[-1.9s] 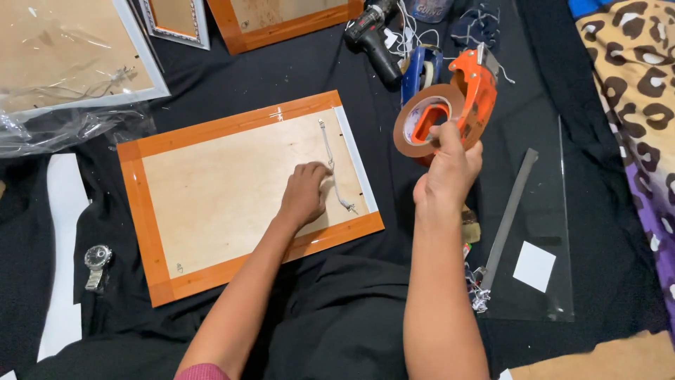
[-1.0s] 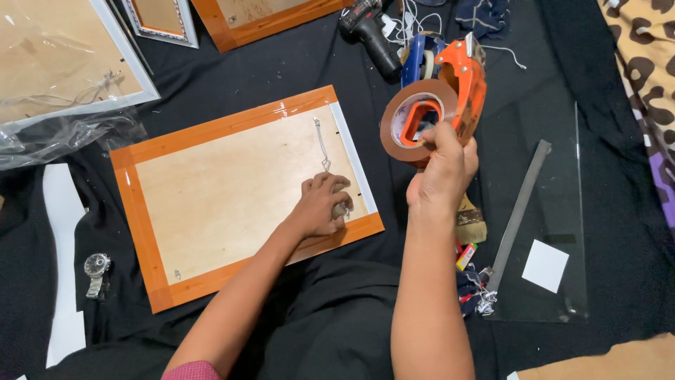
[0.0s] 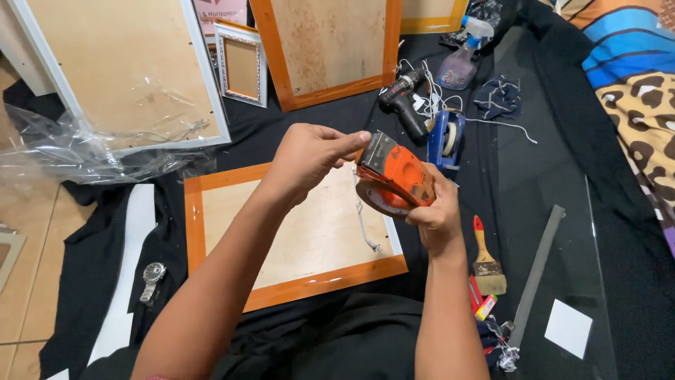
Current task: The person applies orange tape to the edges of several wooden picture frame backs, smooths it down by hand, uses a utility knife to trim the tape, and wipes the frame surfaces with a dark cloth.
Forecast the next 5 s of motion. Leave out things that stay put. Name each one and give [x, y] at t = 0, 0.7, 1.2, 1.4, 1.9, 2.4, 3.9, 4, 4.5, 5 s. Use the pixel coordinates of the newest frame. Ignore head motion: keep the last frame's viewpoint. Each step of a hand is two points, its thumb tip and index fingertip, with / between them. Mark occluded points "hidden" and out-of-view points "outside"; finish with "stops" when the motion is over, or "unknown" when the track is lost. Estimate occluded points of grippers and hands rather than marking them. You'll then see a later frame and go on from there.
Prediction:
orange packing tape dispenser: [393, 177] [361, 220] [321, 249] [362, 242] [385, 193] [384, 199] [317, 274] [315, 279] [306, 287] [324, 272]
left hand: [367, 136]/[358, 149] [301, 208]/[309, 219] [307, 205]/[304, 215] [331, 163]/[321, 169] [371, 147]/[369, 148] [361, 136]/[360, 137] [176, 226]/[187, 230] [170, 228]/[180, 232] [161, 237]/[165, 236] [261, 339]/[258, 343]
right hand: [406, 228]/[407, 179] [381, 247]/[376, 220] [340, 285]/[334, 231] [370, 272]/[373, 226] [381, 209]/[389, 184] [383, 221]/[386, 189] [332, 298]/[349, 272] [330, 303]/[341, 281] [320, 311]/[333, 285] [328, 288]/[342, 279]

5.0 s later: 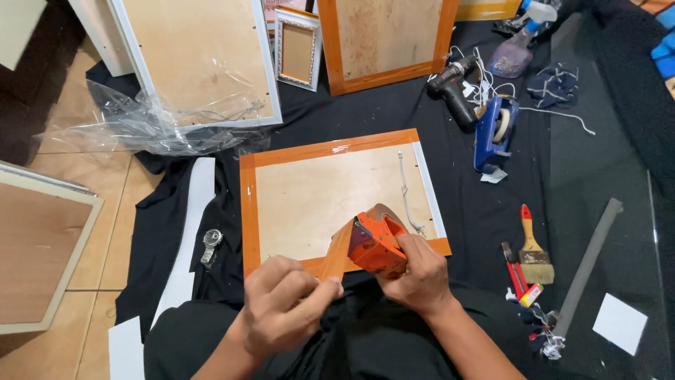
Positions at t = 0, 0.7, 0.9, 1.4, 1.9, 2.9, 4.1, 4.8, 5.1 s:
orange packing tape dispenser: [377, 242] [411, 212] [425, 188] [430, 169] [425, 167] stops
left hand: [337, 282]/[336, 284] [374, 122]/[372, 126] [402, 125]/[400, 122] [414, 128]/[413, 129] stops
right hand: [380, 256]/[394, 249] [407, 237]/[434, 197] [422, 208]/[440, 178] [425, 183]/[443, 163] [420, 182]/[434, 163] [413, 181]/[426, 164] stops

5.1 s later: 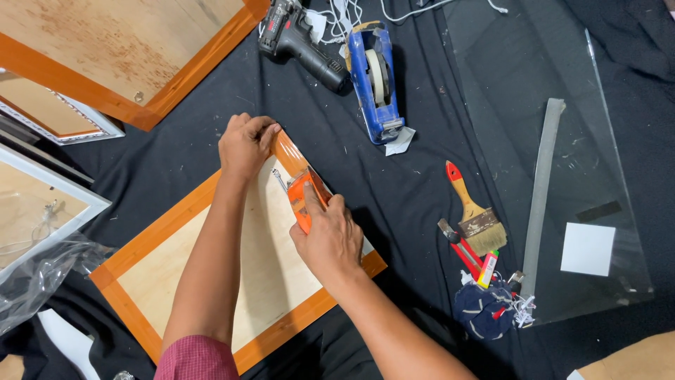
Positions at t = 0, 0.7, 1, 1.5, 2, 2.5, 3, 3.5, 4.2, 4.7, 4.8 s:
orange packing tape dispenser: [307, 198] [306, 200] [305, 202] [305, 201] [309, 201] [307, 196] [360, 264] [396, 311] [393, 308] stops
left hand: [277, 125]/[273, 127] [279, 126]/[256, 138] [266, 134]/[268, 120] [273, 143]/[269, 133] [289, 163]/[292, 133] [292, 183]/[291, 131] stops
right hand: [301, 228]/[308, 187] [301, 229]/[309, 188] [298, 230]/[308, 188] [299, 230]/[309, 189] [305, 237]/[315, 190] [306, 217]/[306, 179] [366, 288]/[362, 255] [401, 342]/[400, 303] [392, 343]/[394, 294] stops

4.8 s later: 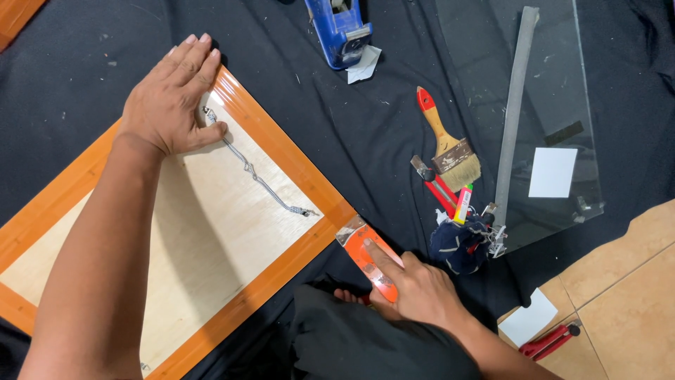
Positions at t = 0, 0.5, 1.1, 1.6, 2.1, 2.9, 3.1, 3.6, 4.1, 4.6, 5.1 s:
orange packing tape dispenser: [371, 259] [370, 252] [378, 250] [375, 247] [376, 249] [370, 246] [370, 247] [367, 249] [419, 124] [399, 122] [399, 122]
dark blue cloth with white threads: [462, 244] [462, 244] [462, 244] [462, 244] [462, 244] [462, 244] [462, 244] [462, 244] [462, 244] [462, 244] [477, 243]
left hand: [229, 124]/[216, 53] [273, 172]/[255, 92] [341, 239]/[357, 216] [339, 237]/[358, 216] [341, 237]/[359, 216] [342, 235]/[360, 210] [341, 233]/[363, 210] [342, 231]/[364, 209] [353, 240]/[343, 200] [345, 230]/[343, 201] [337, 254]/[311, 217]
right hand: [374, 293]/[370, 244] [371, 289]/[369, 239] [377, 285]/[377, 237] [378, 285]/[375, 238] [375, 287]/[373, 236] [362, 284]/[370, 236] [363, 284]/[369, 238] [359, 285]/[367, 240] [418, 181]/[422, 129] [466, 185]/[451, 163] [482, 248]/[480, 246]

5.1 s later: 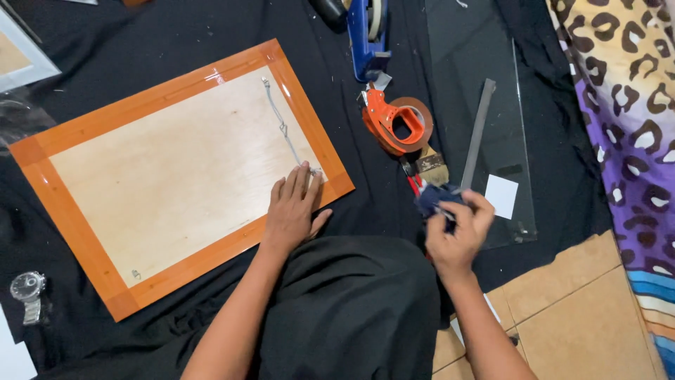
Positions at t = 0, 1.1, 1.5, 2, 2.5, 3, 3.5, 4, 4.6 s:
dark blue cloth with white threads: [441, 204] [274, 62] [276, 75] [262, 39] [315, 139] [329, 200] [211, 242] [126, 211] [2, 165]
left hand: [331, 210]/[319, 172] [330, 201]/[319, 171] [329, 201]/[317, 171] [330, 201]/[319, 172] [330, 200]/[318, 172] [152, 220]/[134, 188] [111, 253]/[121, 249] [71, 258]/[86, 247] [97, 249]/[93, 227]
right hand: [444, 212]/[442, 206] [287, 67]/[280, 64] [289, 84]/[282, 78] [273, 40]/[266, 38] [333, 149]/[321, 145] [338, 183]/[335, 180] [233, 245]/[231, 241] [185, 292]/[168, 293] [51, 155]/[46, 156]

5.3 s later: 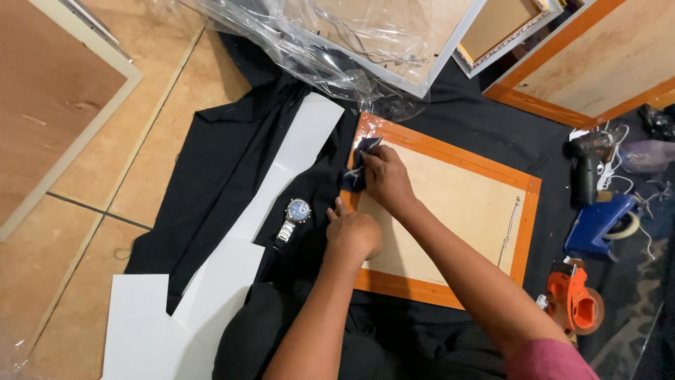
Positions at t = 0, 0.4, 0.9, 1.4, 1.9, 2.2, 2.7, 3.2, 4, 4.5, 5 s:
picture frame with orange-taped back and hanging cord: [441, 213] [441, 213] [441, 213] [441, 213] [441, 213] [441, 213] [441, 213] [441, 213] [469, 236] [616, 261] outside
dark blue cloth with white threads: [361, 163] [362, 130] [434, 155] [486, 165] [524, 222] [517, 302] [508, 337] stops
left hand: [353, 226]/[355, 210] [356, 233]/[352, 215] [366, 244]/[351, 229] [373, 243]/[346, 232] [370, 240]/[343, 230] [366, 236]/[340, 226] [367, 218]/[335, 209] [368, 208]/[329, 194] [385, 202]/[332, 196] [411, 208]/[382, 232] [427, 229]/[422, 220]
right hand: [366, 164]/[361, 157] [367, 118]/[361, 113] [429, 163]/[444, 154] [467, 171]/[487, 170] [539, 226]/[528, 226] [522, 323]/[512, 301] [520, 281]/[522, 275] [518, 268]/[515, 278] [588, 267]/[580, 274] outside outside

